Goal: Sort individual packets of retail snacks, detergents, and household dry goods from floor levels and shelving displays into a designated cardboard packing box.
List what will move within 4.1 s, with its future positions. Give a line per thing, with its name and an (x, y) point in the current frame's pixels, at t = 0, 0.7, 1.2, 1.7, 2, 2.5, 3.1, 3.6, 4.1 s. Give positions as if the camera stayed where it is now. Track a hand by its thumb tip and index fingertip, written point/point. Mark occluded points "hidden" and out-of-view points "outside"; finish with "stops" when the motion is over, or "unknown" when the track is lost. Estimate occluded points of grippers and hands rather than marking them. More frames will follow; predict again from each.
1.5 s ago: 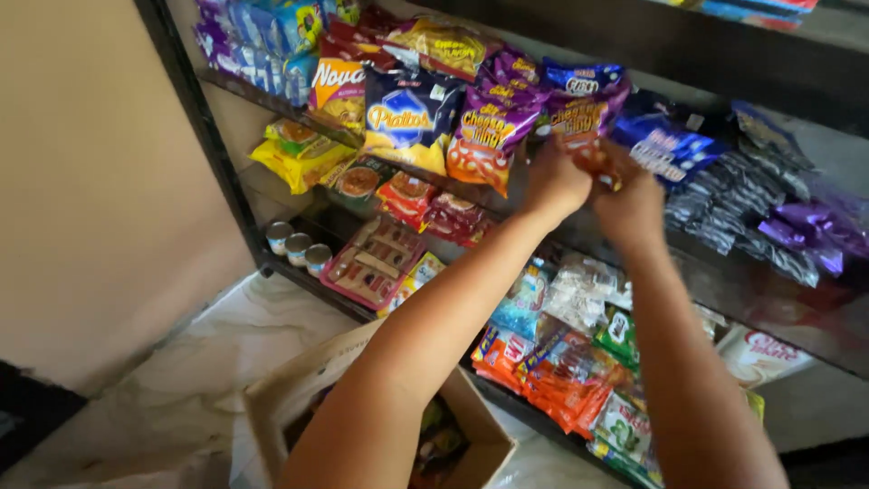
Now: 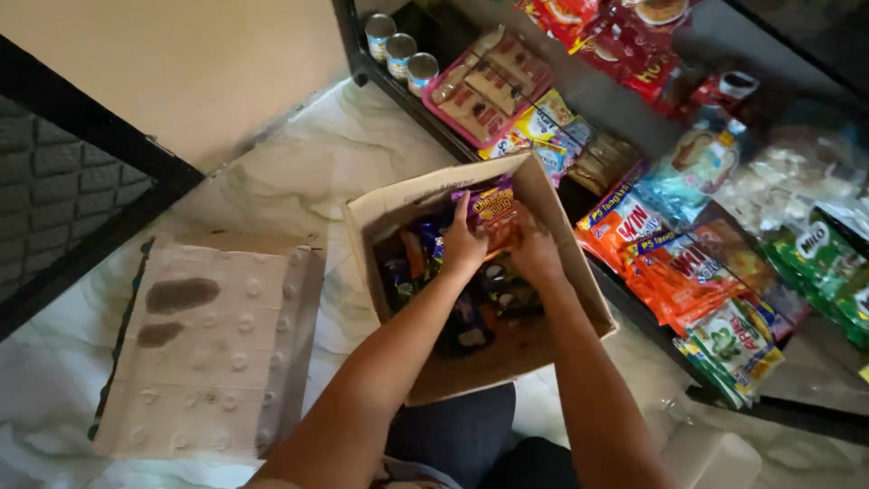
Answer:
purple cheese rings bag: (493, 216) hidden hidden hidden (521, 228) stops
blue fish crackers bag: outside outside outside (779, 232) (561, 284) (525, 282) hidden hidden hidden
left hand: (489, 228)/(464, 193) (541, 183)/(532, 147) outside (747, 219)/(744, 169) (546, 261)/(529, 245) (512, 278)/(498, 270) (546, 266)/(525, 265) outside (752, 54)/outside
right hand: (516, 229)/(521, 204) (563, 216)/(577, 177) outside (838, 248)/outside (592, 265)/(619, 231) (531, 296)/(537, 290) (579, 274)/(584, 245) outside (826, 80)/(863, 65)

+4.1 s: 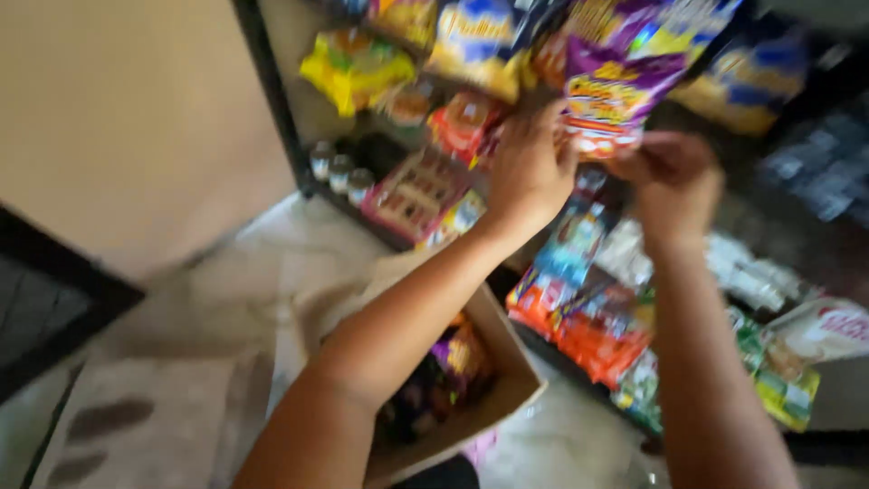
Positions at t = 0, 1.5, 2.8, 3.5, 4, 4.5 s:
purple cheese rings bag: (460, 349) (460, 349) (460, 349) (460, 349) (460, 349) (458, 267)
purple cheese rings bag: (608, 102) (480, 350) (482, 367) (482, 367) hidden hidden
purple cheese rings bag: (595, 24) hidden (638, 39) (575, 245) (465, 327) (465, 326)
left hand: (567, 143)/(558, 101) (472, 348)/(462, 337) (602, 92)/(597, 48) (572, 229)/(549, 165) (466, 323)/(446, 291) (453, 278)/(433, 254)
right hand: (622, 157)/(639, 146) (504, 347)/(501, 343) (607, 132)/(611, 93) (609, 256)/(633, 240) (494, 335)/(484, 311) (473, 332)/(479, 300)

